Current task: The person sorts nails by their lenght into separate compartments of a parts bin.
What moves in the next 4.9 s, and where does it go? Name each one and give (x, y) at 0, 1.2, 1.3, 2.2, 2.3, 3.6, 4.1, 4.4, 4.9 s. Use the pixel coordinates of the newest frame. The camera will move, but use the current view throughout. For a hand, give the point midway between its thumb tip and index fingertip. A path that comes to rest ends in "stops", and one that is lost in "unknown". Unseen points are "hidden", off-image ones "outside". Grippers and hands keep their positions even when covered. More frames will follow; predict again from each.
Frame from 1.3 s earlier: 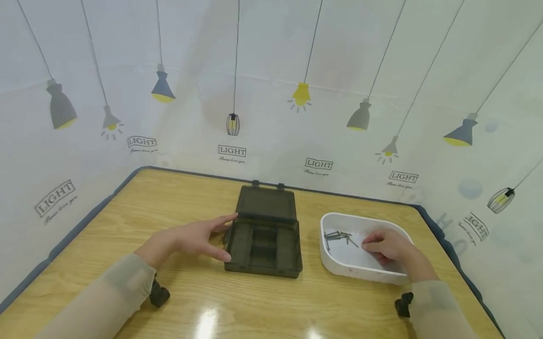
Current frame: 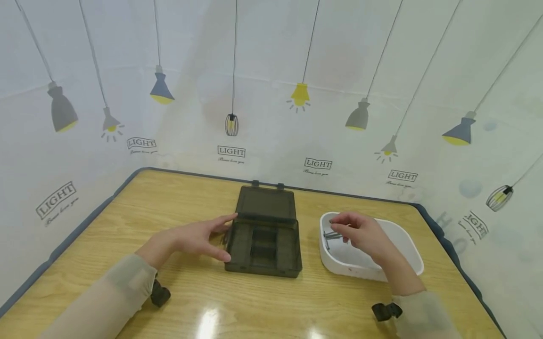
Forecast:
short metal nail: (331, 224) (296, 232) (288, 248) stops
right hand: (329, 222) (296, 228) (297, 228) (341, 226) (344, 233) (352, 240) (351, 240) (352, 238) (353, 236)

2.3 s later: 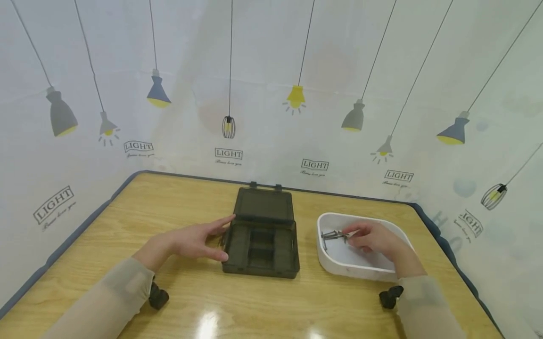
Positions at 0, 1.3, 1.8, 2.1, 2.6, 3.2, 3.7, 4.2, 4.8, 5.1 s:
short metal nail: hidden hidden hidden hidden (352, 236) (353, 233) (341, 216) (324, 215) (301, 223) (294, 227)
right hand: (342, 233) (350, 240) (348, 240) (350, 238) (350, 236) (350, 231) (339, 216) (323, 212) (302, 221) (295, 225)

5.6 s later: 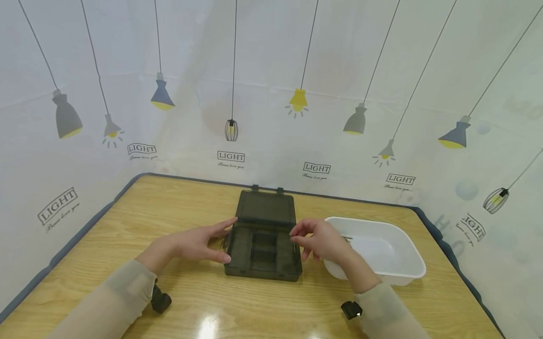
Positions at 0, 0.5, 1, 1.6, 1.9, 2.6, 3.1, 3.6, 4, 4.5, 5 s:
short metal nail: (290, 237) (290, 249) stops
short metal nail: hidden hidden hidden hidden hidden hidden (347, 244) (348, 243) (348, 243) (351, 237) (344, 232)
right hand: (292, 236) (291, 239) (313, 228) (341, 233) (344, 236) (345, 240) (347, 241) (348, 240) (348, 240) (350, 236) (342, 231)

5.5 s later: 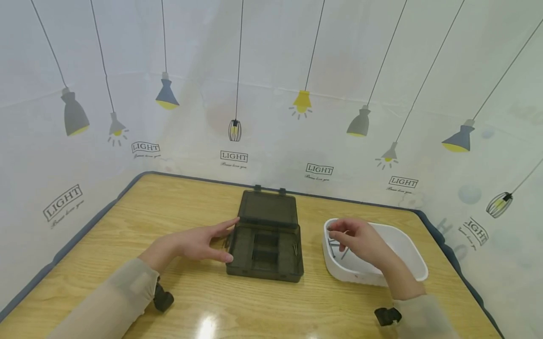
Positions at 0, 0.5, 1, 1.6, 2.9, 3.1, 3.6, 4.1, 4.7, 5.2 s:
short metal nail: (328, 231) (312, 234) (302, 239) (290, 246) stops
right hand: (327, 230) (312, 232) (303, 237) (301, 239) (353, 236) (352, 239) (350, 240) stops

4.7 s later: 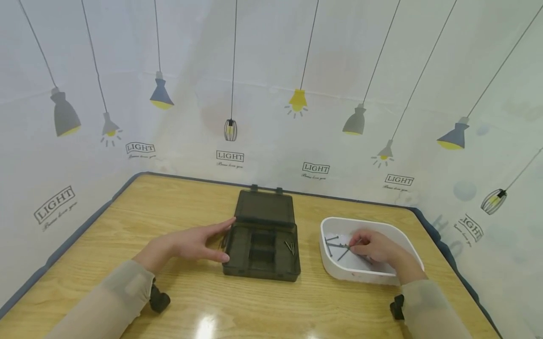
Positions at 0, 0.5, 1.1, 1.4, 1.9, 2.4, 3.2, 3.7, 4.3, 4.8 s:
short metal nail: (349, 246) (351, 243) (350, 235) (345, 231) (333, 226) (316, 227) (298, 229) (293, 234) (281, 254) (281, 254)
right hand: (348, 244) (348, 242) (348, 234) (342, 230) (331, 223) (314, 225) (298, 228) (294, 232) (302, 229) (328, 227)

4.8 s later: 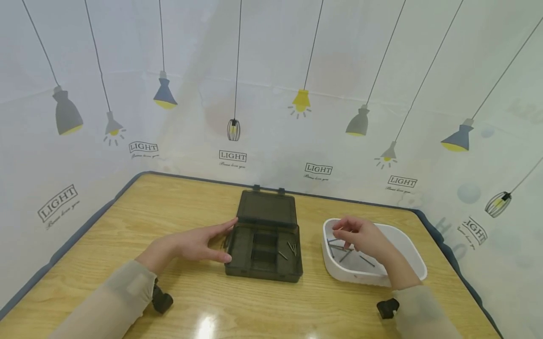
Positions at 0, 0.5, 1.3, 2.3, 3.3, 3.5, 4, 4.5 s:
short metal nail: hidden (346, 248) (345, 248) (347, 247) (348, 247) (348, 246) (347, 246) (344, 238)
right hand: (331, 228) (343, 240) (343, 245) (345, 242) (347, 243) (347, 244) (346, 243) (342, 236)

